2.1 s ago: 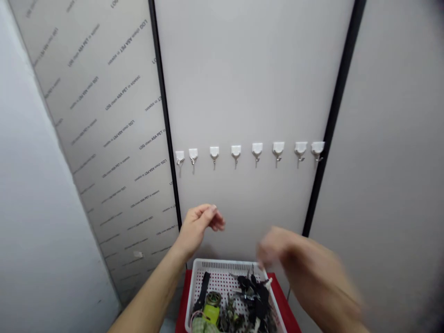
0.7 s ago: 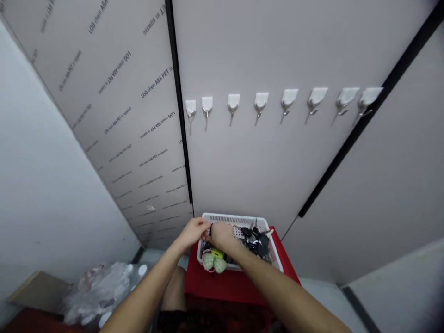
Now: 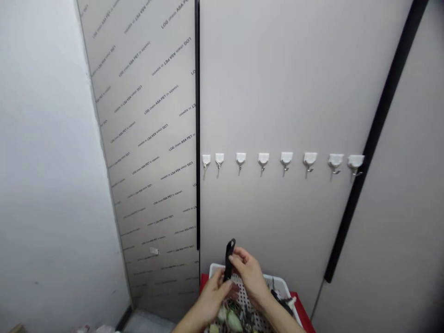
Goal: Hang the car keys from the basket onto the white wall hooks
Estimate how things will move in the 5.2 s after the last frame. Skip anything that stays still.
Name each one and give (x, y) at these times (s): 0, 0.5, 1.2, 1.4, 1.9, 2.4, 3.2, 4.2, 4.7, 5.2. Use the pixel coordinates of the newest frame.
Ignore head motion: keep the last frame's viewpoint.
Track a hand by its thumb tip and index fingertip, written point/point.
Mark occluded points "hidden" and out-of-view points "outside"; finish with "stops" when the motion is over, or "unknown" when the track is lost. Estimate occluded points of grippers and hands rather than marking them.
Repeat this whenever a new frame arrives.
black lanyard keychain with green charms: (230, 291) (212, 223) (207, 224) (207, 224) (202, 212) (209, 215) stops
keys with round wheel charm: (236, 314) (236, 314) (236, 314) (236, 314) (236, 314) (233, 315) (243, 256) (223, 205) (220, 189) (218, 190)
left hand: (234, 280)/(233, 281) (208, 192)/(216, 203) (206, 189)/(210, 200) (208, 189)/(210, 201) (203, 199)/(205, 201) (212, 258)/(213, 248) (246, 284)/(245, 280) (224, 187)/(223, 186) (216, 182)/(219, 178) (246, 302)/(249, 293)
right hand: (228, 256)/(227, 252) (209, 171)/(209, 179) (206, 169)/(203, 176) (207, 172)/(204, 179) (216, 227)/(212, 225) (238, 318)/(237, 311) (248, 252)/(254, 254) (231, 191)/(228, 198) (225, 178)/(222, 183) (271, 309)/(267, 299)

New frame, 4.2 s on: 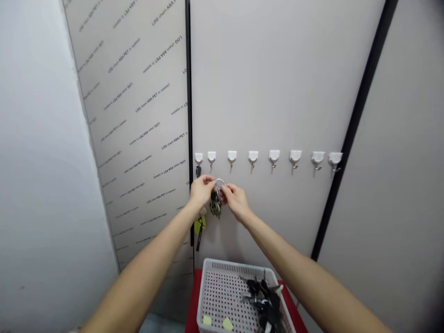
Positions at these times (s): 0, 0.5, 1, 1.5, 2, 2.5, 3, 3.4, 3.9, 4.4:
keys with round wheel charm: (216, 201) (212, 186) stops
bunch of several black keys: hidden hidden hidden (250, 294) (248, 295) (239, 283) (240, 272) (242, 280) (243, 264) (238, 250)
left hand: (216, 183)/(215, 183) (209, 179)/(211, 175) (237, 291)/(240, 283) (240, 295)/(244, 296) (240, 302)/(243, 297) (241, 276)/(241, 278) (239, 271)/(235, 261) (242, 274)/(240, 265) (238, 266)/(240, 266) (241, 238)/(241, 243)
right hand: (222, 187)/(220, 194) (217, 175)/(215, 180) (260, 296)/(256, 288) (268, 299)/(258, 292) (279, 323)/(272, 328) (248, 287)/(241, 274) (252, 268)/(247, 261) (246, 268)/(246, 277) (247, 258)/(247, 266) (243, 242)/(240, 247)

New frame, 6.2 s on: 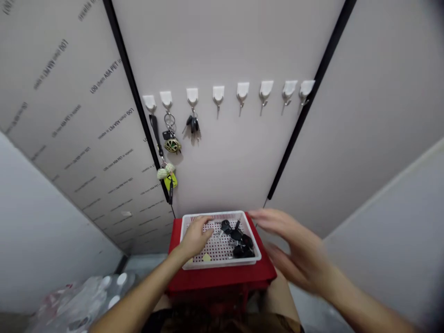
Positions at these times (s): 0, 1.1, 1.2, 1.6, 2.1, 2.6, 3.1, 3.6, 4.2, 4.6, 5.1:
black keys with metal clip: (232, 231) (217, 218) (215, 217) (210, 208) (215, 169) (218, 141) (217, 138) stops
small pair of black keys: hidden hidden hidden (224, 226) (224, 226) (224, 226) (226, 225) (224, 225) (218, 207) (236, 150) (244, 109)
left hand: (212, 229)/(215, 220) (218, 220)/(213, 208) (214, 217)/(209, 205) (210, 208)/(204, 199) (216, 157)/(221, 162) (216, 129)/(220, 134) (223, 227)/(224, 220) (220, 229)/(223, 226) (215, 206)/(212, 206) (225, 156)/(224, 154) (225, 109)/(227, 107)
right hand: (279, 267)/(274, 240) (223, 219)/(222, 217) (223, 220)/(220, 217) (224, 199)/(220, 203) (218, 147)/(218, 150) (216, 113)/(217, 116) (236, 227)/(232, 225) (230, 224)/(226, 220) (225, 209)/(221, 211) (245, 143)/(242, 148) (250, 99)/(246, 104)

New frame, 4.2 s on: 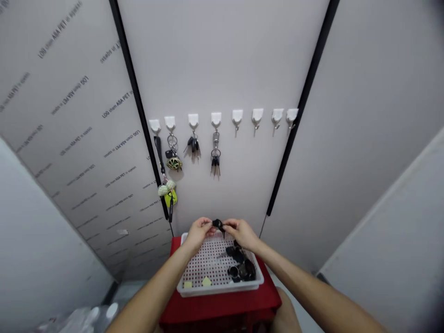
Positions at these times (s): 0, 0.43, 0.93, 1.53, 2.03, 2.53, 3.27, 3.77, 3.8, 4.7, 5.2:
small pair of black keys: (218, 225) (233, 169) (239, 133) (236, 141) stops
black keys on ring: (235, 253) (235, 253) (235, 253) (235, 253) (234, 250) (251, 183) (255, 140) stops
black keys on ring: (235, 272) (235, 272) (235, 272) (235, 272) (235, 272) (235, 272) (235, 272) (235, 272) (237, 271) (241, 257) (281, 166)
left hand: (214, 224)/(211, 224) (223, 175)/(223, 173) (223, 134)/(225, 132) (229, 193)/(230, 189) (226, 252)/(229, 248) (248, 190)/(250, 179) (256, 154)/(255, 139) (234, 258)/(238, 249) (234, 260)/(238, 252) (246, 249)/(240, 245) (289, 177)/(286, 163)
right hand: (225, 227)/(221, 229) (241, 164)/(239, 168) (244, 126)/(241, 129) (244, 189)/(238, 182) (237, 247)/(239, 250) (252, 174)/(250, 177) (264, 129)/(259, 127) (248, 255)/(241, 252) (247, 261)/(241, 257) (243, 255)/(239, 250) (291, 153)/(282, 158)

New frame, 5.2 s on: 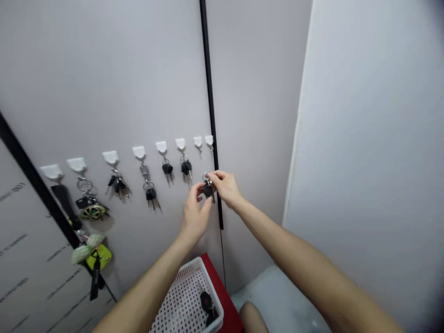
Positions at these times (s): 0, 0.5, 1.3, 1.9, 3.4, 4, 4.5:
black keys on ring: (186, 167) (186, 167) (186, 167) (186, 167) (186, 167) (186, 167) (191, 148)
black keys on ring: (207, 188) (203, 163) stops
black car key fob: (207, 304) (207, 304) (203, 308) (202, 244) (175, 173) (212, 162) (220, 128)
left hand: (210, 199)/(207, 186) (205, 173)/(204, 161) (198, 311)/(206, 296) (203, 254)/(204, 245) (107, 215)/(77, 179) (178, 194)/(172, 181) (192, 144)/(194, 146)
right hand: (209, 176)/(206, 181) (202, 152)/(201, 159) (209, 313)/(208, 304) (207, 235)/(205, 241) (113, 210)/(135, 161) (208, 164)/(218, 153) (218, 131)/(217, 133)

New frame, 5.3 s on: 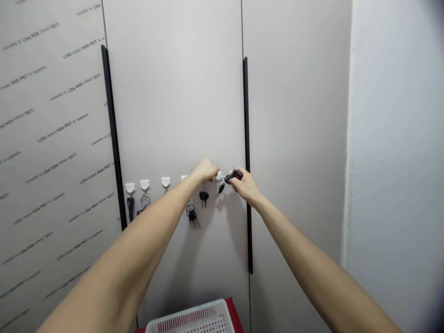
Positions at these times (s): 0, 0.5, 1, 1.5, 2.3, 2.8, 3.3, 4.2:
black lanyard keychain with green charms: (131, 209) (131, 209) (131, 209) (131, 209) (131, 209) (131, 209) (131, 243) outside
keys with round wheel charm: (144, 203) (144, 203) (144, 203) (144, 203) (144, 192) hidden hidden hidden
bunch of several black keys: (165, 203) (165, 203) (165, 203) (165, 203) (164, 192) (167, 197) (167, 189) (163, 201)
black keys with metal clip: (191, 213) (191, 213) (193, 201) (189, 315) hidden hidden hidden hidden
small pair of black keys: (203, 196) (203, 196) (209, 183) (196, 287) hidden hidden hidden hidden
black keys on ring: (216, 176) (196, 303) outside outside outside hidden hidden hidden
black keys on ring: (222, 185) outside hidden hidden hidden hidden hidden hidden
black car key fob: (236, 175) outside outside outside outside hidden hidden hidden
left hand: (215, 172)/(215, 173) (197, 295)/(202, 281) (189, 195)/(191, 196) (183, 288)/(187, 282) (141, 193)/(143, 184) (163, 287)/(167, 265) unknown
right hand: (231, 180)/(231, 178) (216, 321)/(210, 314) (202, 185)/(202, 185) (191, 278)/(187, 284) (161, 190)/(158, 190) (166, 177)/(162, 175) (162, 170)/(157, 170) (157, 205)/(163, 198)

